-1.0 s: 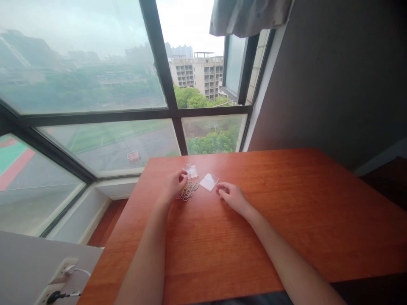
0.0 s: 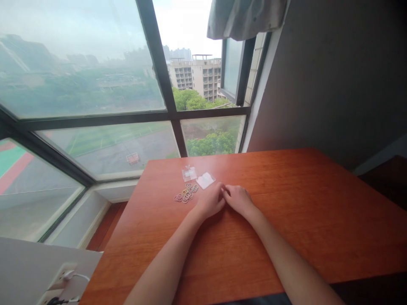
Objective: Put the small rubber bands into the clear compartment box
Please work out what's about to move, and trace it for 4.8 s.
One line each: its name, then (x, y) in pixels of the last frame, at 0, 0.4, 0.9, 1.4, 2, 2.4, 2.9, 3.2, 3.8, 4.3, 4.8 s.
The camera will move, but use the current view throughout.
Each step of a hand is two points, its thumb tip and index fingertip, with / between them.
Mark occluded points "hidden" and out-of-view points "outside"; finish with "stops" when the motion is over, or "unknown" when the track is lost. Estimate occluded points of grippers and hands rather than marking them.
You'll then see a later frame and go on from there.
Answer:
right hand: (224, 190)/(225, 193) (226, 194)/(226, 195) (226, 194)/(225, 194) (230, 191)/(229, 190) (232, 190)/(230, 187) (232, 190)/(229, 183) stops

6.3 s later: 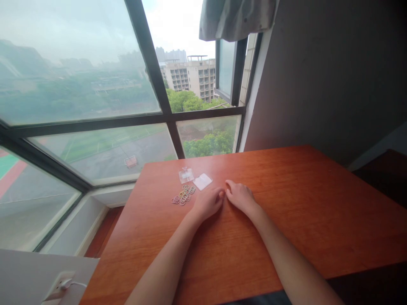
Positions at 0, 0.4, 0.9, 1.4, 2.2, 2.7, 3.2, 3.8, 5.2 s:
clear compartment box: (186, 176) (186, 176) (186, 176) (186, 176) (186, 176) (186, 176) (186, 176) (187, 175) (199, 183)
clear plastic lid: (203, 181) (203, 181) (203, 181) (203, 181) (203, 181) (203, 181) (203, 181) (203, 181) (214, 179)
left hand: (222, 196)/(222, 198) (222, 196)/(221, 199) (222, 196)/(222, 199) (221, 196)/(222, 199) (222, 196)/(222, 198) (222, 196)/(222, 199) (221, 197)/(222, 200) (184, 178)/(184, 174) (197, 185)/(193, 190)
right hand: (229, 190)/(227, 183) (229, 190)/(227, 183) (229, 190)/(227, 182) (229, 190)/(227, 183) (229, 190)/(227, 183) (229, 190)/(227, 183) (229, 190)/(227, 184) (223, 191)/(220, 184) (218, 190)/(216, 184)

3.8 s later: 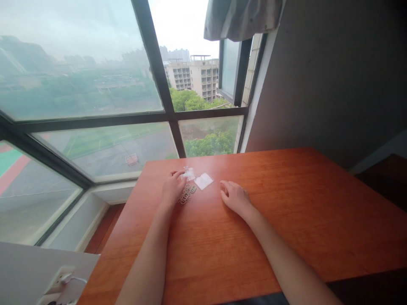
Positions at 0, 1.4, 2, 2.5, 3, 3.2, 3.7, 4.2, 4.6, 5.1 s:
clear compartment box: (188, 175) (200, 183) (206, 181) (206, 181) (206, 181) (206, 181) (206, 181) (207, 182) (205, 181) (210, 188)
clear plastic lid: (203, 180) (215, 179) (222, 181) (222, 186) (226, 183) (226, 183) (226, 182) (225, 187) (231, 192) (229, 193)
bunch of colored elastic bands: (187, 194) (187, 194) (189, 201) (214, 201) (214, 202) (213, 202) (219, 202) (216, 205) stops
left hand: (185, 177)/(185, 173) (198, 184)/(194, 189) (180, 192)/(179, 191) (210, 203)/(212, 202) (194, 215)/(194, 211) (203, 211)/(204, 208) (212, 203)/(212, 205) (205, 187)/(206, 184) (202, 187)/(200, 190) (207, 195)/(204, 199)
right hand: (223, 191)/(221, 184) (218, 190)/(217, 184) (229, 188)/(228, 188) (233, 192)/(231, 193) (237, 189)/(235, 189) (237, 189)/(235, 189) (237, 189)/(235, 189) (238, 189)/(236, 190) (240, 188)/(240, 190) (238, 188)/(235, 187)

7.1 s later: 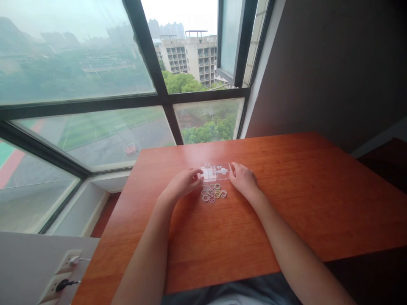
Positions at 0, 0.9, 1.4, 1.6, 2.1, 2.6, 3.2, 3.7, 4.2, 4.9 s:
left hand: (202, 180)/(204, 176) (204, 180)/(204, 183) (197, 177)/(194, 181) (197, 176)/(193, 181) (198, 177)/(194, 181) (199, 177)/(195, 180) (198, 176)/(195, 180) (209, 175)/(210, 175) (213, 177)/(214, 178) (198, 166)/(198, 167)
right hand: (232, 171)/(232, 170) (232, 169)/(231, 170) (233, 173)/(234, 176) (231, 177)/(232, 183) (226, 182)/(227, 186) (222, 192)/(221, 193) (220, 183)/(220, 184) (219, 176)/(219, 177) (219, 176)/(219, 177) (220, 180)/(219, 181)

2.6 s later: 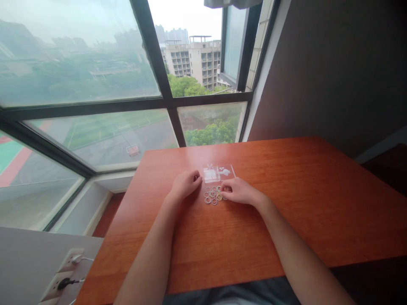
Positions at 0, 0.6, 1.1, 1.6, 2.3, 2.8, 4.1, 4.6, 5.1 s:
left hand: (201, 178)/(198, 182) (201, 178)/(198, 182) (211, 177)/(213, 177) (216, 179)/(217, 180) (200, 168)/(201, 169) (202, 171)/(203, 170) (204, 175)/(205, 176) stops
right hand: (224, 194)/(223, 195) (223, 185)/(222, 187) (222, 178)/(221, 179) (221, 178)/(221, 179) (222, 182)/(221, 183) (225, 180)/(223, 177) (224, 187)/(222, 187) (222, 196)/(221, 197) (223, 198)/(220, 199)

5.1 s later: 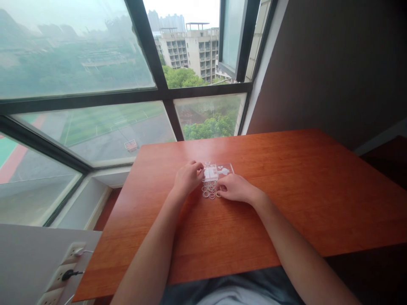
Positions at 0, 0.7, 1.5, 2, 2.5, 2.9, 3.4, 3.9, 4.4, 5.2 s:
small rubber band: hidden hidden hidden hidden hidden hidden hidden hidden (215, 185) (216, 170)
left hand: (202, 171)/(203, 171) (203, 169)/(203, 169) (203, 170)/(205, 170) (203, 169)/(205, 170) (203, 169)/(205, 170) (207, 171)/(209, 171) (209, 169)/(210, 170) (200, 166)/(201, 166) (201, 166)/(202, 167) (214, 170)/(214, 170)
right hand: (221, 192)/(218, 193) (219, 177)/(218, 177) (219, 187)/(218, 188) (219, 185)/(217, 186) (217, 189)/(216, 190) (219, 174)/(218, 174) (220, 172)/(218, 169) (220, 177)/(218, 177) (218, 186)/(216, 186) (219, 173)/(219, 172)

